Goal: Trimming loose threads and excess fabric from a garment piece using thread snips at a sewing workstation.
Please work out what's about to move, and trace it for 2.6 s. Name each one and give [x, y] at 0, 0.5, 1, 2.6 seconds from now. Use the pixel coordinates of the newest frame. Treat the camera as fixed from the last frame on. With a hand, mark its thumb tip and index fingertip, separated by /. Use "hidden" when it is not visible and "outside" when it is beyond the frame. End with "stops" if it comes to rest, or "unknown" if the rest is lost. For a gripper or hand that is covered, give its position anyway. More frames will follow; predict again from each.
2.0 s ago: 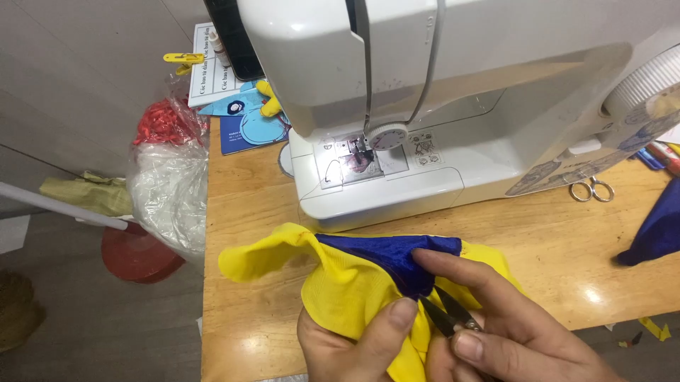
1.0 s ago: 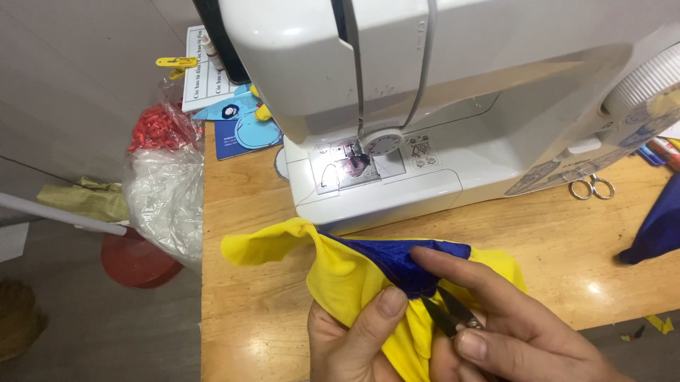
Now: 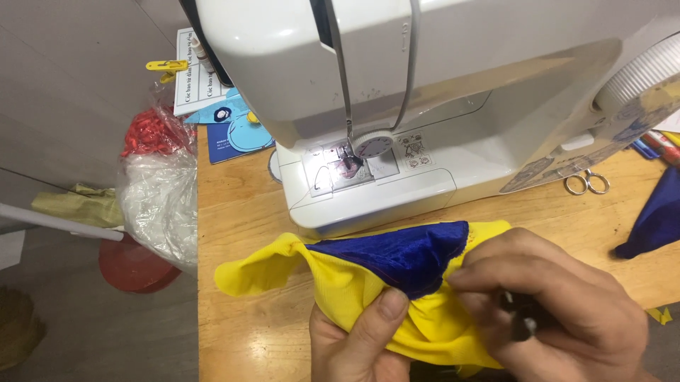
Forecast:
yellow garment piece with blue velvet patch and paper backing: [382, 281] [376, 279] [382, 281] [395, 301]
black-bladed thread snips: [516, 313] [441, 343] hidden hidden
left hand: [400, 295]/[378, 242] [403, 298]/[385, 249] [388, 292]/[369, 241] [326, 310]/[333, 268]
right hand: [467, 291]/[457, 283] [452, 304]/[438, 291] [451, 296]/[452, 291] outside

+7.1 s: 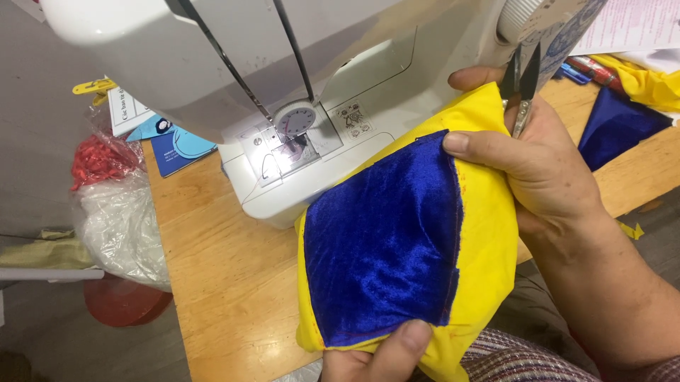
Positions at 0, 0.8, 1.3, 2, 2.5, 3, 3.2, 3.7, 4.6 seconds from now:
yellow garment piece with blue velvet patch and paper backing: [402, 244] [380, 254] [389, 243] [382, 232] [380, 216] [376, 209] [374, 213] [384, 193] [383, 204]
black-bladed thread snips: [518, 95] [501, 197] [490, 266] [501, 231] [471, 206] [472, 180] [475, 190] [471, 219] [455, 232]
left hand: [425, 327]/[384, 268] [436, 292]/[401, 264] [450, 268]/[391, 233] [438, 242]/[394, 219] [440, 225]/[406, 212] [431, 214]/[393, 205] [425, 220]/[393, 210] [402, 206]/[365, 164] [391, 222]/[367, 197]
right hand: [448, 144]/[456, 84] [558, 270]/[517, 203] [497, 277]/[478, 229] [512, 237]/[482, 190] [481, 214]/[456, 180] [475, 205]/[446, 179] [485, 208]/[443, 187] [485, 223]/[429, 203] [475, 245]/[430, 207]

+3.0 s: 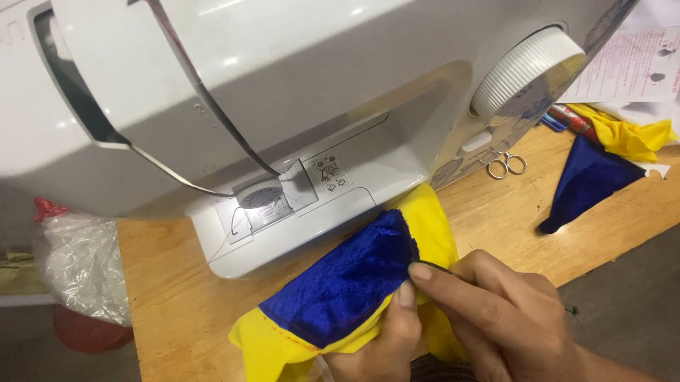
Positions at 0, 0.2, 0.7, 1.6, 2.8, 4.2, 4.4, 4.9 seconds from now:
yellow garment piece with blue velvet patch and paper backing: [348, 286] [347, 288] [356, 273] [358, 274] [358, 278] [344, 282] [343, 283] [352, 286]
black-bladed thread snips: [446, 273] [450, 280] [446, 306] [431, 314] [436, 291] [430, 303] [428, 301] [488, 301]
left hand: [407, 286]/[369, 273] [402, 290]/[369, 275] [373, 295]/[338, 239] [365, 298]/[343, 261] [367, 296]/[347, 251] [368, 298]/[344, 250] [365, 296]/[345, 250] [372, 297]/[351, 264]
right hand: [449, 299]/[419, 271] [459, 298]/[416, 277] [460, 316]/[404, 280] [450, 331]/[406, 282] [439, 329]/[405, 276] [445, 318]/[400, 271] [437, 315]/[411, 272] [434, 288]/[423, 271]

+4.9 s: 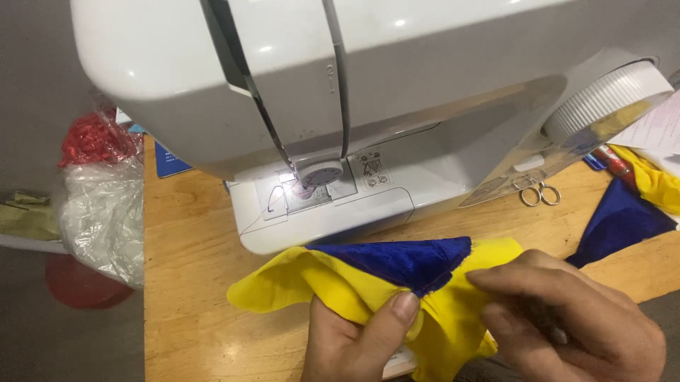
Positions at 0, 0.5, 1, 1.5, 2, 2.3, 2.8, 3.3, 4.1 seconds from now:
black-bladed thread snips: [542, 320] [469, 325] [497, 295] [487, 296] [497, 295] [481, 301] [482, 256] [516, 315] [509, 321]
left hand: [407, 299]/[384, 263] [419, 301]/[403, 274] [416, 304]/[403, 267] [417, 300]/[407, 263] [411, 305]/[404, 265] [447, 310]/[437, 278] [413, 301]/[392, 267] [410, 311]/[371, 260] [398, 275]/[377, 260]
right hand: [484, 299]/[472, 281] [452, 311]/[450, 294] [459, 286]/[447, 286] [464, 285]/[457, 287] [460, 288]/[445, 287] [455, 293]/[456, 295] [463, 266]/[468, 284] [470, 307]/[455, 296] [481, 321]/[480, 325]

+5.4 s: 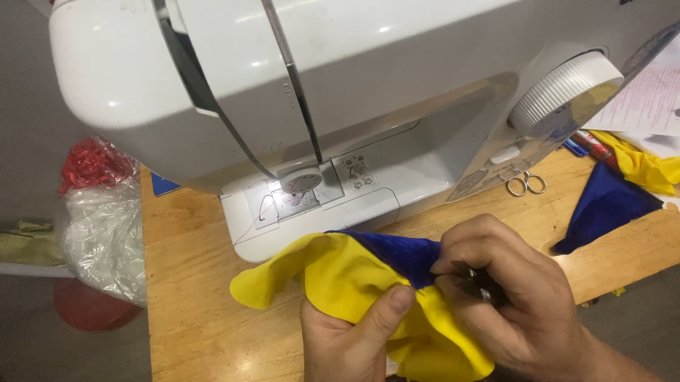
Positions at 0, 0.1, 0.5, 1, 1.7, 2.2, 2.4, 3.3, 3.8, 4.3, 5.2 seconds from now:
yellow garment piece with blue velvet patch and paper backing: [377, 286] [377, 289] [373, 286] [375, 280] [384, 287] [387, 284] [389, 284] [388, 277] [381, 278] [384, 277] [396, 335]
black-bladed thread snips: [480, 284] [474, 296] [455, 285] [457, 271] [447, 251] [440, 253] [439, 257] [507, 323] [427, 331] [530, 269] [496, 324]
left hand: [405, 288]/[391, 259] [408, 290]/[391, 259] [410, 286]/[393, 260] [410, 284]/[388, 253] [418, 297]/[394, 258] [416, 284]/[399, 255] [412, 285]/[401, 258] [406, 292]/[356, 246] [413, 300]/[376, 255] [392, 289]/[351, 234] outside/[424, 285]
right hand: [450, 275]/[441, 270] [442, 285]/[428, 267] [444, 281]/[437, 272] [437, 270]/[434, 277] [431, 269]/[441, 283] [419, 264]/[429, 281] [425, 265]/[430, 283] [473, 319]/[463, 279] [448, 302]/[431, 282] [497, 251]/[475, 247] [473, 318]/[417, 301]

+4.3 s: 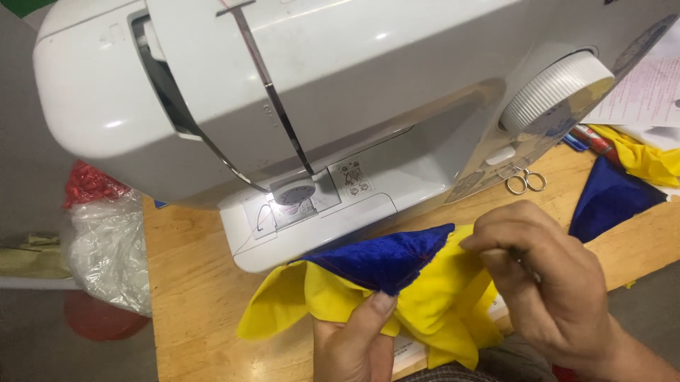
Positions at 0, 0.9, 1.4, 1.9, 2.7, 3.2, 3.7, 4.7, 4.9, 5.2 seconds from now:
yellow garment piece with blue velvet patch and paper backing: [382, 281] [392, 341] [419, 331] [394, 323] [441, 340] [446, 326] [440, 312] [438, 305] [435, 300] [437, 295]
black-bladed thread snips: [526, 271] [491, 328] [443, 249] [400, 373] [506, 236] outside [460, 375] [480, 376] [482, 370] [453, 381]
left hand: [390, 293]/[349, 239] outside/[419, 289] [361, 365]/[342, 298] [358, 332]/[357, 308] [382, 328]/[389, 317] [412, 350]/[408, 341] [416, 339]/[425, 327] [424, 338]/[424, 328] [418, 334]/[417, 325] [425, 329]/[419, 334]
right hand: [493, 253]/[471, 250] [467, 323]/[413, 306] [430, 276]/[419, 272] [390, 361]/[390, 338] [452, 269]/[453, 229] [437, 355]/[430, 333] [460, 332]/[450, 319] [447, 329]/[454, 318] [448, 324]/[447, 314] [447, 338]/[441, 316]

